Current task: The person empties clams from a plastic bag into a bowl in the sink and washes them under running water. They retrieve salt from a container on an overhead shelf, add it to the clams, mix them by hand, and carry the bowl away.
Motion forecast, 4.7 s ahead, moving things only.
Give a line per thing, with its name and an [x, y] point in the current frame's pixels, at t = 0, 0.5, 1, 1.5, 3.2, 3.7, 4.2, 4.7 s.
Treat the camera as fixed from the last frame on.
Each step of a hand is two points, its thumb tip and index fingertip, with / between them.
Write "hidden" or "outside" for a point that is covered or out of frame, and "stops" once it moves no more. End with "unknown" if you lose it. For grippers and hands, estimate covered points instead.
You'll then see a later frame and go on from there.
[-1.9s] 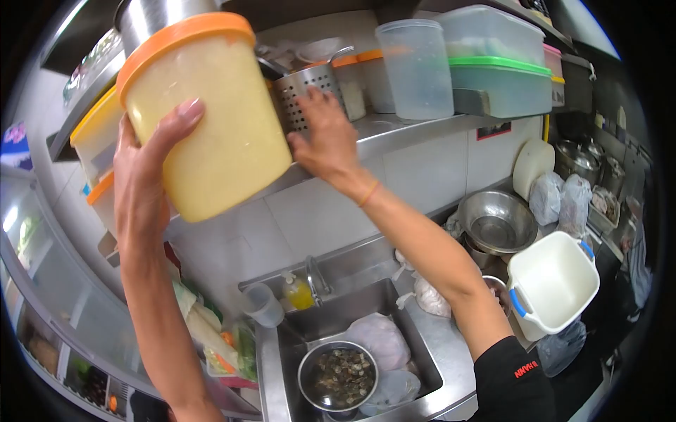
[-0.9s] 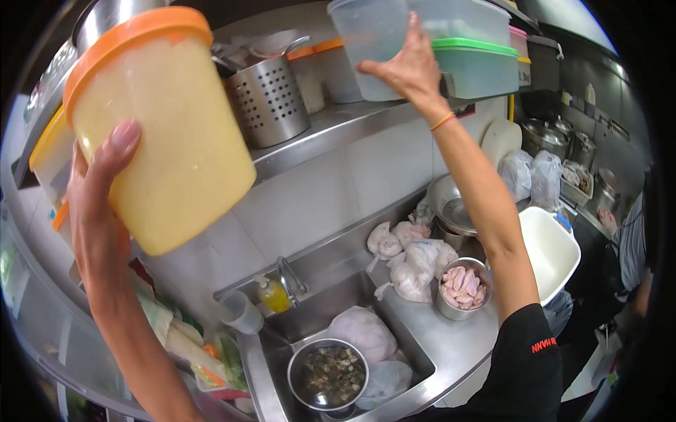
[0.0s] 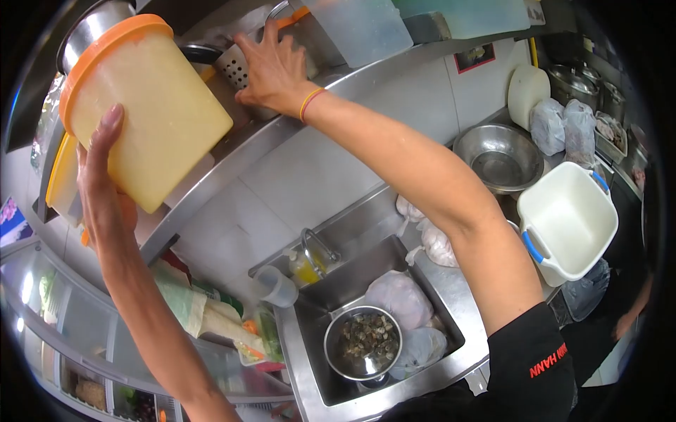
yellow-filled plastic tub with orange lid: [146, 111] [177, 88] [218, 93] [220, 89] hidden hidden hidden [216, 97]
plain stainless steel cup: [93, 30] [122, 20] [167, 45] [178, 49] hidden hidden hidden [176, 48]
perforated steel utensil holder: [245, 72] [277, 45] [279, 41] [287, 47] hidden hidden hidden [297, 50]
left hand: [115, 110]/[112, 109] [161, 77]/[135, 83] [234, 80]/[166, 91] [255, 102]/[172, 110] unknown
right hand: [246, 92]/[242, 39] [278, 68]/[273, 19] [284, 63]/[281, 14] [298, 74]/[297, 26] unknown

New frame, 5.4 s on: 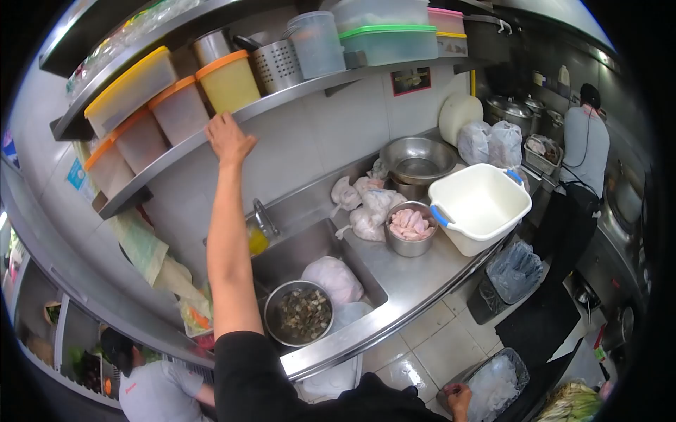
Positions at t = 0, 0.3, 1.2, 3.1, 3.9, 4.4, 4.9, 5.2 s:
left hand: [246, 134]/[227, 116] [248, 132]/[226, 115] [258, 119]/[228, 110] unknown
right hand: [445, 389]/[449, 390] [465, 368]/[469, 368] [312, 30]/[315, 5] unknown

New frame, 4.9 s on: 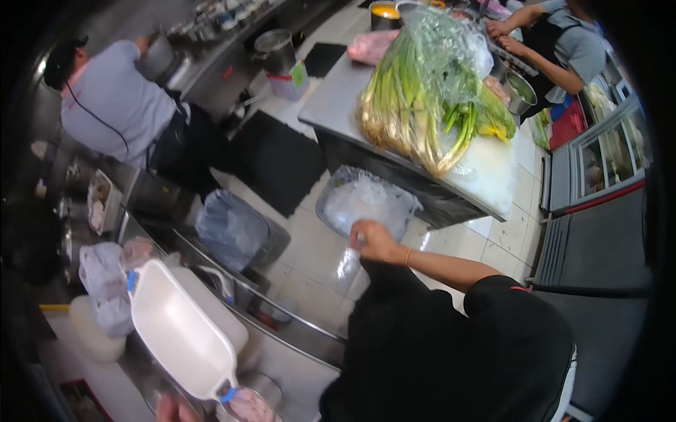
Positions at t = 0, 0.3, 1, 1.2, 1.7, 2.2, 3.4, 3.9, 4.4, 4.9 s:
left hand: [185, 399]/[159, 399] [294, 246]/[281, 236] [239, 171]/[234, 171] [230, 163]/[225, 165] [250, 119]/[247, 120] [256, 74]/[254, 76] outside outside unknown
right hand: [351, 247]/[356, 243] [362, 190]/[367, 185] [335, 123]/[344, 123] [335, 123]/[343, 124] [334, 120]/[343, 122] [335, 118]/[341, 117] [315, 93]/[311, 97] [316, 63]/[311, 67] unknown

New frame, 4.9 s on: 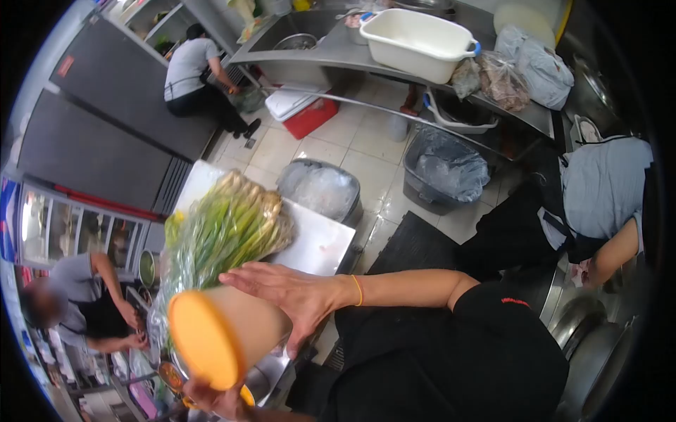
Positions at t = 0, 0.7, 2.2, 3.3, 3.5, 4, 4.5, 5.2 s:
translucent plastic salt container: [245, 329] [342, 140] [282, 63] [256, 56] [253, 56] [256, 53] [254, 61] [246, 61]
round orange lid: [204, 340] [333, 129] [321, 31] [323, 37] stops
left hand: [236, 375]/[198, 373] [325, 149]/[345, 139] [264, 60]/[279, 56] [236, 62]/[249, 60] [235, 62]/[248, 60] [236, 58]/[248, 55] [237, 62]/[249, 61] [235, 61]/[248, 62]
right hand: [292, 357]/[231, 276] [371, 151]/[348, 86] [320, 41]/[316, 26] [239, 52]/[240, 60] [240, 55]/[240, 61] [245, 45]/[239, 49] [264, 17]/[258, 18] [283, 63]/[282, 60]

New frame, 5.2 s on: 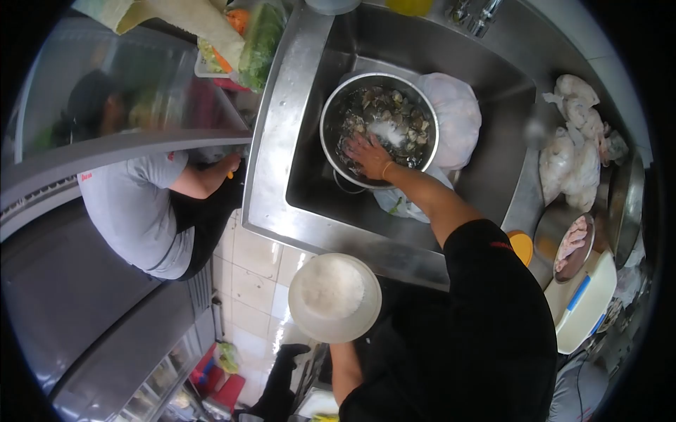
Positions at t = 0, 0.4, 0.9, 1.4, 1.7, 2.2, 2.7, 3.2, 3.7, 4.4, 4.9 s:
translucent plastic salt container: [334, 298] [328, 292] [359, 252] [383, 262] [385, 253] [351, 280] [343, 306] [332, 314] [324, 320] [336, 286] [374, 302]
round orange lid: [520, 248] [520, 248] [520, 248] [520, 248] [520, 248] [520, 248] [520, 248] [520, 248] [520, 248] [507, 258] [476, 325]
left hand: [300, 295]/[322, 269] [301, 290]/[321, 263] [308, 269]/[330, 236] [329, 280]/[348, 243] [328, 272]/[350, 246] [312, 282]/[327, 256] [314, 299]/[326, 273] [314, 278]/[347, 265] [303, 294]/[327, 275] [294, 302]/[312, 267] [325, 323]/[350, 285]
right hand: [357, 167]/[348, 150] [389, 148]/[384, 136] [365, 278]/[346, 258] [370, 288]/[368, 282] [350, 265]/[345, 265] [375, 124]/[370, 129] [369, 155]/[362, 132] [358, 154]/[353, 141] [366, 160]/[367, 156] [489, 283]/[526, 245] [456, 358]/[488, 320]

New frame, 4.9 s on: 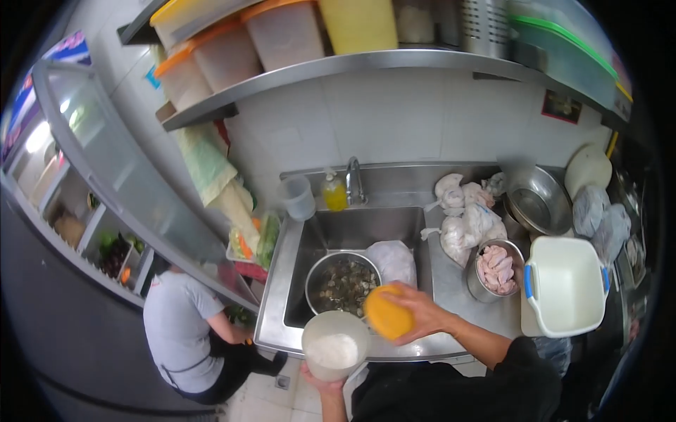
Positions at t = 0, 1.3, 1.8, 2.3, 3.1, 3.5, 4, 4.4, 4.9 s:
translucent plastic salt container: [336, 345] [438, 96] hidden hidden hidden hidden hidden hidden hidden
round orange lid: [388, 311] [456, 11] hidden hidden hidden hidden hidden hidden hidden
steel bowl of clams: [342, 284] [342, 284] [342, 284] [342, 284] [346, 290] [353, 289] [343, 293] [338, 304] [345, 311]
left hand: [305, 360]/[318, 336] [434, 224]/[351, 144] unknown
right hand: [396, 344]/[382, 296] [476, 54]/[507, 16] unknown

